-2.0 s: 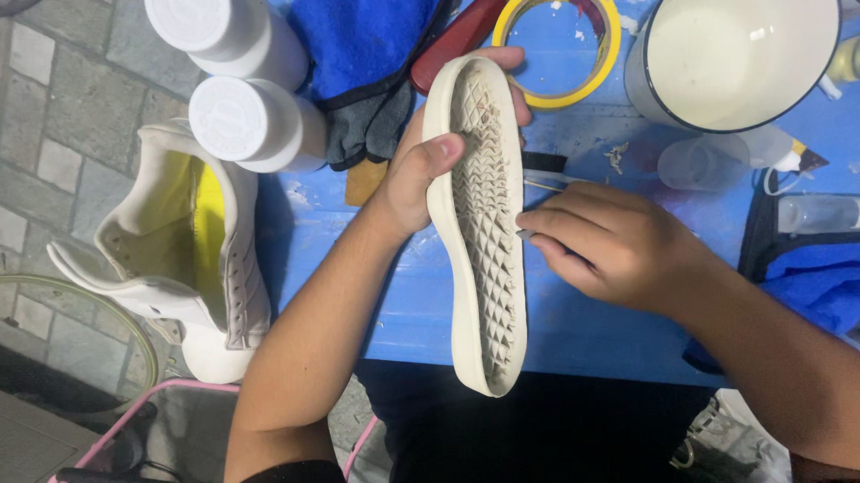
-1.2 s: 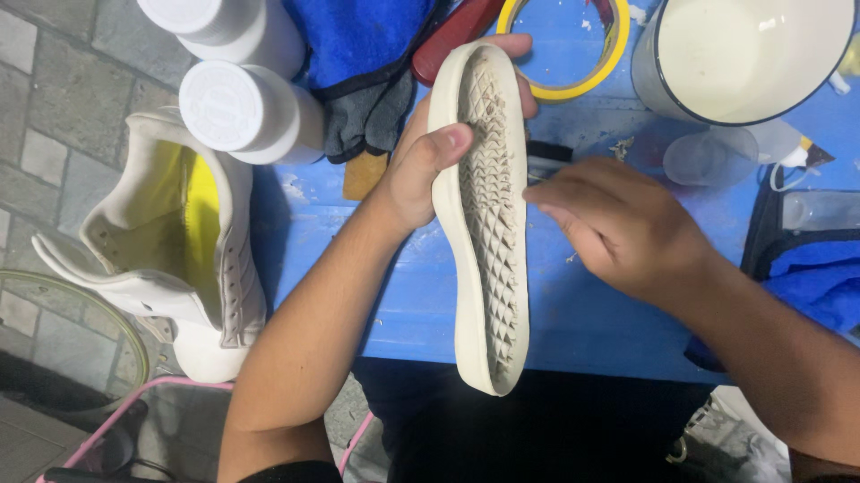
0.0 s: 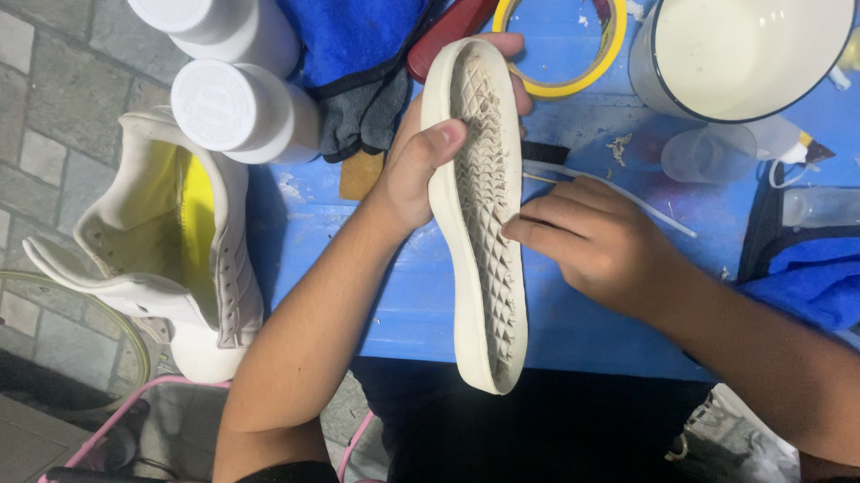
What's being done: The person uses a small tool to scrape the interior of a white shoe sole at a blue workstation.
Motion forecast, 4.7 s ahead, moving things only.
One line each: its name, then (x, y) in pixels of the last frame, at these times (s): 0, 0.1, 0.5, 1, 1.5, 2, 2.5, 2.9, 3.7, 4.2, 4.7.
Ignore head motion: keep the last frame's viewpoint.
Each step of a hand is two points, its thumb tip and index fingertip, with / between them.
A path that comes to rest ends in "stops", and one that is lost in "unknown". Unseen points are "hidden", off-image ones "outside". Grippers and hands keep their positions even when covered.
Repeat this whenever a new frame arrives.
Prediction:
small yellow craft knife: (540, 223) (541, 222) (541, 209) (534, 229) (545, 212) (543, 212) (551, 208) (556, 201) (535, 211) (549, 210) (567, 216)
right hand: (541, 237)/(509, 225) (541, 236)/(509, 226) (536, 223)/(529, 195) (538, 246)/(526, 222) (536, 241)/(515, 221) (543, 227)/(515, 215) (536, 220)/(515, 208) (534, 214)/(518, 197) (537, 227)/(524, 197) (540, 240)/(523, 224) (536, 223)/(537, 202)

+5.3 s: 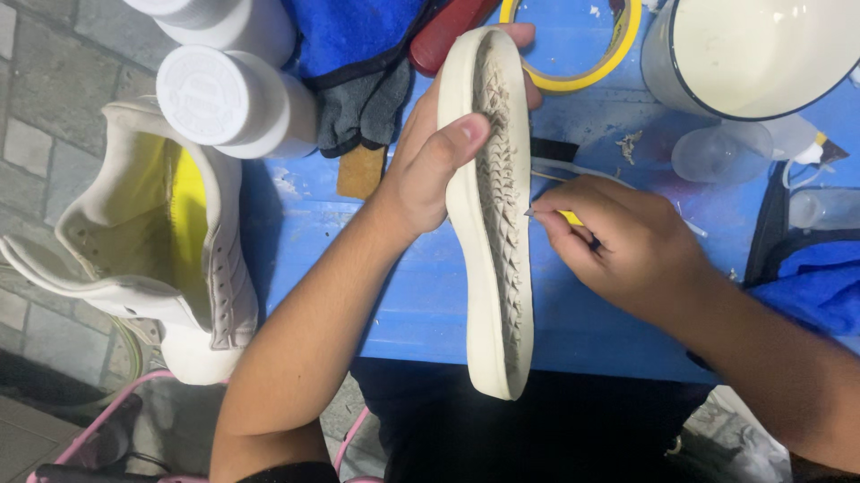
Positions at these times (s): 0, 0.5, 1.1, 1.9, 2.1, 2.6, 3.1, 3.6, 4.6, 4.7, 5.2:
small yellow craft knife: (568, 217) (567, 218) (566, 231) (558, 234) (552, 243) (555, 236) (557, 236) (553, 241) (553, 241) (553, 236) (575, 211)
right hand: (540, 221)/(544, 204) (540, 222)/(544, 202) (535, 240)/(537, 223) (533, 243)/(529, 227) (514, 237)/(532, 233) (516, 242)/(540, 236) (536, 241)/(551, 222) (538, 235)/(539, 227) (516, 238)/(541, 235) (515, 240)/(540, 236) (540, 231)/(544, 190)

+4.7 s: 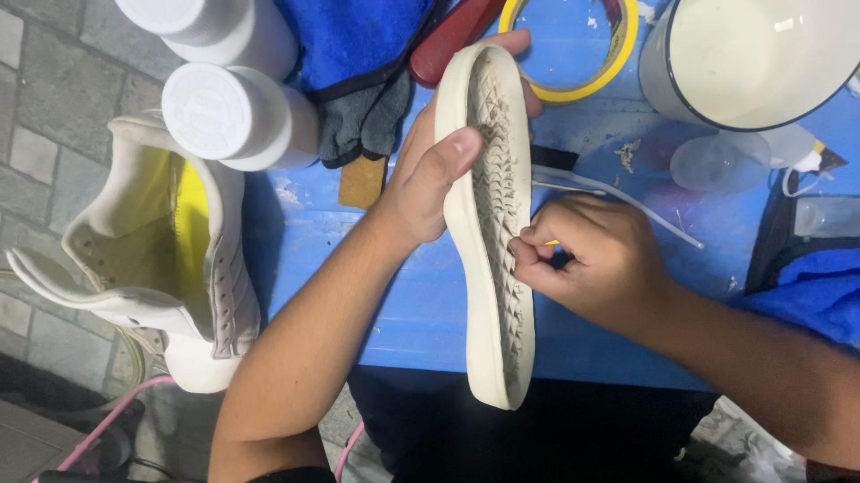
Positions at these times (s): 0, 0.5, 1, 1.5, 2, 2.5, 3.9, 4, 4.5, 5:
white shoe sole: (489, 225) (491, 222) (492, 237) (496, 241) (494, 252) (500, 251) (470, 244) stops
small yellow craft knife: (552, 243) (574, 218) (552, 229) (545, 160) (554, 231) (571, 234) (580, 271) (585, 261) (572, 261) (528, 216)
left hand: (470, 143)/(509, 50) (476, 141)/(514, 48) (495, 163)/(527, 64) (506, 164)/(530, 65) (495, 165)/(531, 52) (493, 166)/(541, 61) (407, 154)/(488, 57) (406, 154)/(482, 61) (409, 129)/(457, 61) (426, 138)/(458, 50)
right hand: (515, 246)/(540, 243) (539, 238)/(542, 198) (549, 218)/(531, 201) (523, 195)/(521, 171) (534, 228)/(536, 206) (547, 226)/(558, 208) (552, 253)/(555, 251) (554, 239)/(544, 228) (551, 250)/(519, 228) (539, 229)/(530, 207)

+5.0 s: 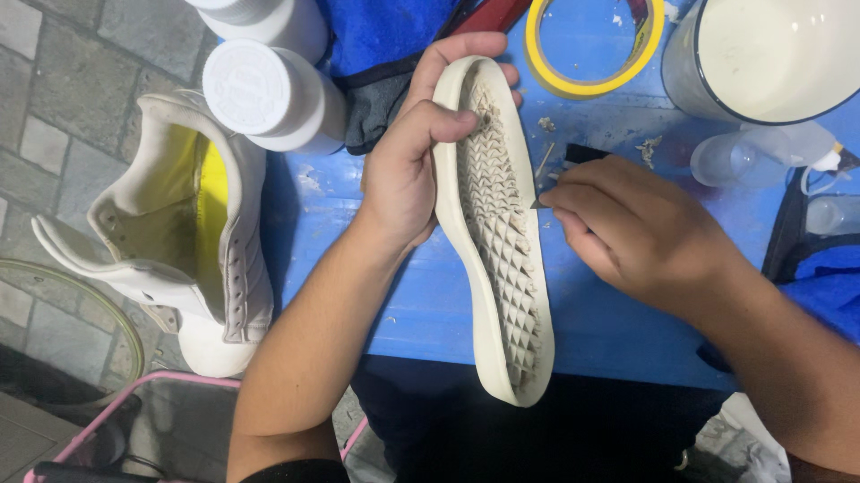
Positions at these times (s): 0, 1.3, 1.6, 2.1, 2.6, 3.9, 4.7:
white shoe sole: (493, 231) (492, 231) (498, 227) (505, 238) (501, 248) (514, 274) (519, 281)
small yellow craft knife: (551, 205) (570, 225) (587, 218) (621, 193) (627, 203) (612, 192) (559, 167)
left hand: (460, 124)/(494, 42) (467, 118)/(488, 47) (474, 123)/(509, 55) (502, 116)/(538, 89) (509, 122)/(524, 79) (514, 112)/(555, 149) (516, 124)/(563, 142)
right hand: (561, 218)/(554, 196) (558, 236)/(546, 214) (564, 241)/(562, 212) (582, 231)/(587, 175) (567, 222)/(576, 184) (595, 201)/(600, 158) (585, 190)/(569, 171)

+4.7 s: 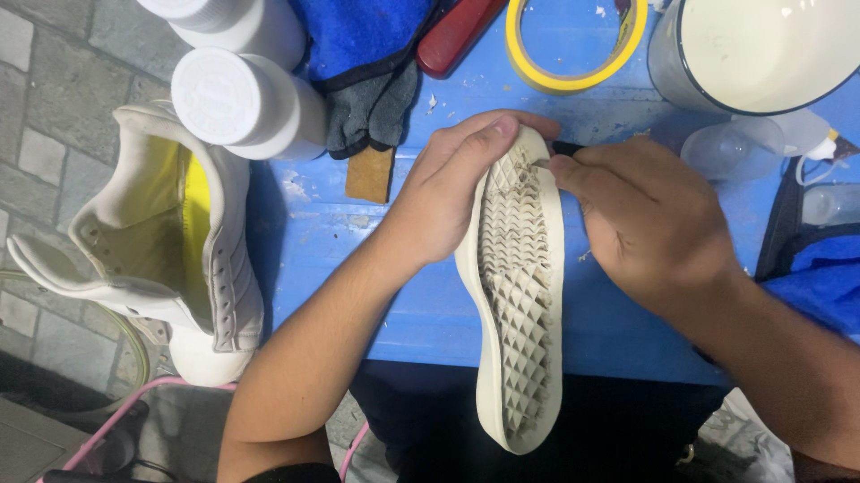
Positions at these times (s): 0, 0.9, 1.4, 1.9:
small yellow craft knife: (551, 164) (583, 189) (630, 146) (626, 134)
left hand: (503, 121)/(555, 137) (523, 145)/(562, 136) stops
right hand: (579, 186)/(561, 168) (602, 171)/(567, 171) (560, 178)/(550, 168) (574, 167)/(555, 165)

